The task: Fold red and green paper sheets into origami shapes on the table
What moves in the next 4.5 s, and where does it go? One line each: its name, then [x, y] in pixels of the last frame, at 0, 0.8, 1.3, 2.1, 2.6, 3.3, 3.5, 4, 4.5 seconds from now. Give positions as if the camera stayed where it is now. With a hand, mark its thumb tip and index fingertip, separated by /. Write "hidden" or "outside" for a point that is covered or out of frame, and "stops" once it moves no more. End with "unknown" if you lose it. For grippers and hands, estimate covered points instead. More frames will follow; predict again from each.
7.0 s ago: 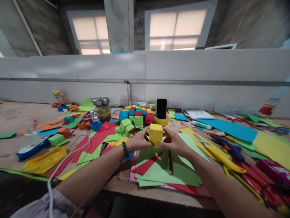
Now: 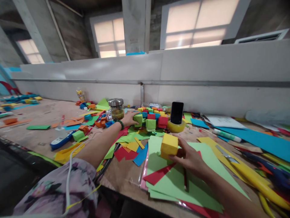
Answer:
yellow paper cube: [169, 147] [184, 124] [167, 124] [163, 126] stops
dark red pencil: [185, 177] [185, 177] [185, 177] [185, 177] [185, 177] [185, 177] [185, 177] [185, 177] [201, 171]
left hand: [138, 124]/[140, 112] [147, 125]/[143, 115] [147, 135]/[148, 127] [147, 133]/[148, 127] [146, 133]/[149, 128] [147, 135]/[150, 130] [148, 135]/[151, 131] [151, 139]/[153, 134] [167, 185]/[165, 175]
right hand: [170, 154]/[170, 137] [182, 128]/[185, 120] [166, 128]/[168, 123] [178, 115]/[186, 113] [170, 114]/[187, 105] [174, 113]/[188, 107] [183, 115]/[189, 112] [187, 138]/[187, 138] [194, 188]/[192, 188]

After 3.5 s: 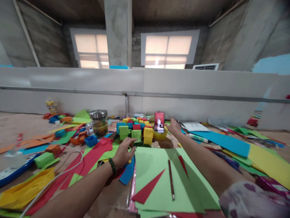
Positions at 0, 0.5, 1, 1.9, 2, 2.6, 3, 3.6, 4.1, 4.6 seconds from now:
light green paper sheet: [168, 191] [168, 191] [168, 191] [170, 183] [170, 181] [182, 190] [167, 190] [167, 187] [170, 191] [174, 195]
dark red pencil: [171, 179] [171, 179] [184, 175] hidden hidden hidden hidden hidden hidden hidden
left hand: [134, 147]/[137, 141] [137, 150]/[140, 145] [156, 198]/[153, 188] [155, 186]/[154, 173] [154, 184]/[153, 172] [173, 208]/[162, 166] [161, 168]/[165, 167] [164, 198]/[152, 162] [161, 209]/[169, 209] [163, 212]/outside
right hand: [164, 123]/[169, 120] [169, 144]/[170, 144] [180, 195]/[179, 194] [190, 188]/[193, 173] [188, 191]/[192, 172] [198, 176]/[202, 182] outside/[169, 179] [187, 204]/[174, 198] outside/[180, 202] [194, 206]/[200, 217]

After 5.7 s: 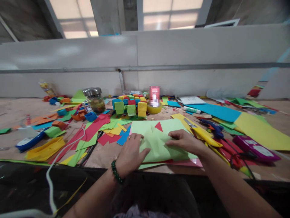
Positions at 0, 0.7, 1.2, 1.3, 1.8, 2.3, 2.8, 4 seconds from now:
light green paper sheet: [159, 148] [164, 167] [159, 144] [159, 145] [160, 148] [155, 157] [154, 164] [154, 139]
left hand: [148, 148]/[143, 138] [159, 147]/[153, 154] [153, 150]/[147, 143] [148, 149]/[141, 148] [145, 148]/[135, 154] [152, 147]/[147, 150] [155, 144]/[153, 149] [167, 166]/[158, 149]
right hand: [165, 144]/[173, 145] [164, 146]/[175, 154] [174, 146]/[170, 136] [174, 144]/[170, 136] [171, 146]/[168, 140] [167, 152]/[164, 150] [158, 150]/[164, 156] [158, 132]/[162, 134]

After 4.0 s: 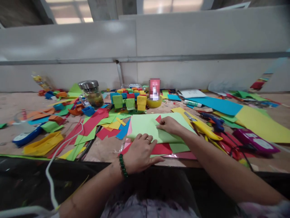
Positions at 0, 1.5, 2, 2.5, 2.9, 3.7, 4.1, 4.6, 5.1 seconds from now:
light green paper sheet: [154, 133] [156, 135] [153, 135] [155, 143] [154, 157] [155, 136] [153, 135] [152, 136] [159, 134]
left hand: [166, 160]/[157, 143] [135, 161]/[133, 145] [141, 144]/[137, 133] [156, 129]/[146, 139] [158, 129]/[152, 137] [169, 164]/[161, 138] [165, 184]/[158, 144] [150, 177]/[139, 147] [145, 176]/[138, 147]
right hand: [158, 127]/[162, 129] [195, 142]/[190, 146] [158, 133]/[165, 130] [161, 132]/[169, 137] [160, 134]/[167, 142] [156, 124]/[158, 128] [156, 124]/[157, 126] [156, 124]/[157, 126] [143, 146]/[142, 142]

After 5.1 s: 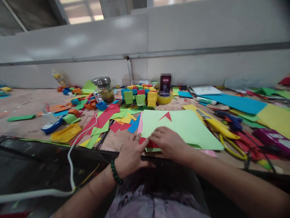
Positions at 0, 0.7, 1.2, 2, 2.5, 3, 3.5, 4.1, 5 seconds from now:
light green paper sheet: [170, 130] [170, 134] [165, 132] [160, 132] [164, 138] [167, 144] [164, 131] stops
left hand: [156, 169]/[148, 141] [152, 164]/[148, 140] [151, 162]/[149, 140] [157, 123]/[155, 118] [144, 138]/[148, 133] [140, 143]/[151, 139] [146, 137]/[140, 144] [165, 151]/[166, 135] [144, 149]/[142, 140]
right hand: [154, 140]/[152, 137] [213, 155]/[201, 152] [165, 124]/[167, 120] [172, 112]/[169, 113] [198, 139]/[183, 132] [188, 148]/[177, 147] [183, 136]/[184, 129] [181, 137]/[176, 128] [185, 135]/[183, 127]

